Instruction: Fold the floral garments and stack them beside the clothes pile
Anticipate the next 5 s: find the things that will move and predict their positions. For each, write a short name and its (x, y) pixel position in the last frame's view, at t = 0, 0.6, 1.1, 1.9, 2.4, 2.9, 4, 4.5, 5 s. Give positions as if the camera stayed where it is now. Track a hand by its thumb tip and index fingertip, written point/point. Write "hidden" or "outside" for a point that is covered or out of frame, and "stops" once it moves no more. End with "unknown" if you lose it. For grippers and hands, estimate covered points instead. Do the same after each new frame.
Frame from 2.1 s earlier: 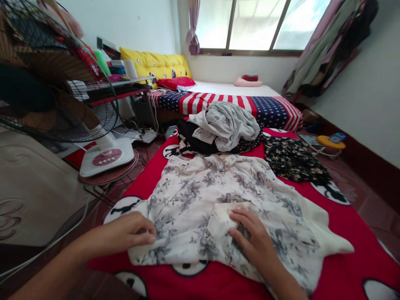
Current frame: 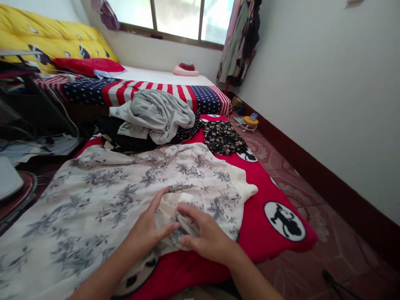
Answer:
white floral garment: (134, 204) (136, 199) (153, 202) (160, 190) (150, 207) (144, 209) (133, 194) (136, 191) (144, 193)
left hand: (175, 220)/(166, 189) (157, 211)/(152, 195) (92, 278)/(97, 275) (51, 273)/(60, 270) outside outside (198, 185)/(205, 182) (193, 176)/(197, 176) (184, 208)/(188, 194)
right hand: (180, 244)/(179, 208) (233, 210)/(230, 210) (184, 197)/(188, 179) (200, 179)/(200, 181) (197, 201)/(204, 203) (197, 216)/(198, 215) (235, 197)/(234, 198) (235, 195)/(237, 196) (202, 203)/(201, 184)

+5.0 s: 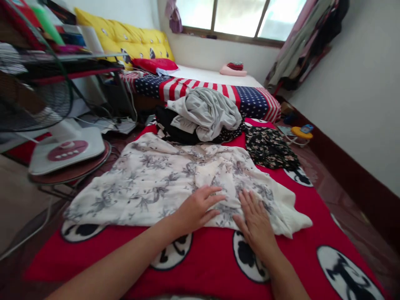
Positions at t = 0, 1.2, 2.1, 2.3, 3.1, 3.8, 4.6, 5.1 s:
white floral garment: (184, 183) (202, 186) (183, 185) (177, 180) (180, 180) (187, 188) (188, 189) (181, 188)
right hand: (237, 213)/(239, 193) (237, 215)/(239, 193) (245, 210)/(246, 194) (265, 207)/(265, 196) (272, 209)/(270, 206) (219, 191)/(217, 178) (241, 182)/(238, 176) (225, 189)/(229, 172)

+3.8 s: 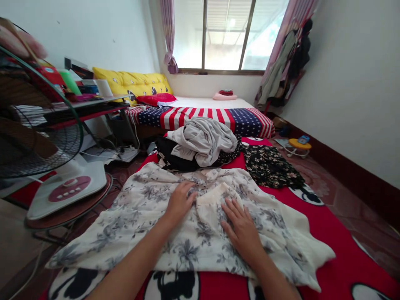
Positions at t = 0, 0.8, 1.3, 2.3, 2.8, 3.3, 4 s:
white floral garment: (191, 221) (191, 223) (184, 223) (201, 229) (188, 230) (181, 227) (178, 223)
left hand: (196, 193)/(197, 186) (214, 193)/(224, 188) (203, 226)/(217, 218) (118, 196)/(119, 201) (174, 218)/(177, 216) (229, 202)/(224, 190) (234, 217)/(236, 219)
right hand: (224, 221)/(220, 206) (245, 209)/(242, 202) (230, 219)/(231, 200) (235, 214)/(236, 201) (234, 217)/(235, 204) (248, 211)/(248, 204) (256, 183)/(254, 181)

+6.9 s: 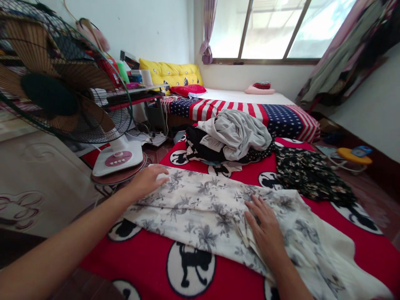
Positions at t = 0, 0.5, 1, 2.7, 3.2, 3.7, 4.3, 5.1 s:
white floral garment: (222, 215) (222, 216) (222, 215) (219, 212) (271, 228) (277, 235) (275, 236) (282, 237)
left hand: (168, 179)/(169, 176) (164, 195)/(176, 192) (144, 183)/(159, 181) (155, 175)/(169, 168) (319, 233)/(312, 214) (295, 220)/(296, 206) (254, 213)/(259, 202) (237, 198)/(234, 201)
right hand: (246, 212)/(244, 203) (235, 229)/(235, 210) (231, 225)/(226, 226) (176, 187)/(175, 186) (327, 247)/(327, 236) (384, 292)/outside (282, 224)/(288, 210) (249, 216)/(246, 208)

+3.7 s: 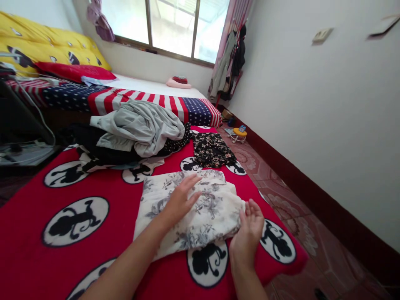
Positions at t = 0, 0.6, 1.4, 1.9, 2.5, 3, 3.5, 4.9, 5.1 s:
white floral garment: (189, 210) (195, 209) (196, 209) (196, 207) (210, 211) (242, 165) hidden (210, 145) (210, 145)
left hand: (200, 190)/(202, 178) (177, 199)/(181, 187) (154, 194)/(156, 198) (151, 189)/(153, 189) (161, 191)/(177, 193) (161, 190)/(173, 194) (160, 190)/(173, 195) (168, 191)/(174, 186) (147, 154)/(159, 140)
right hand: (241, 208)/(250, 200) (199, 196)/(203, 183) (166, 206)/(163, 200) (207, 194)/(210, 183) (195, 200)/(194, 195) (252, 127)/(254, 125) unknown

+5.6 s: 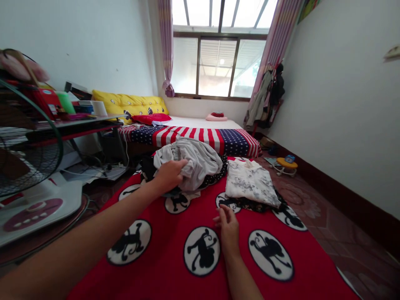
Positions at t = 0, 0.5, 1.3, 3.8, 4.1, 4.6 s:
pale grey-green garment: (191, 162) (172, 243) (173, 257) (187, 263) (187, 264) (186, 269)
left hand: (178, 176)/(185, 171) outside (191, 244)/(195, 223) unknown
right hand: (222, 209)/(221, 207) (219, 210)/(226, 202) (206, 218)/(217, 204) (206, 231)/(208, 233) (212, 227)/(216, 211) (212, 230)/(215, 227)

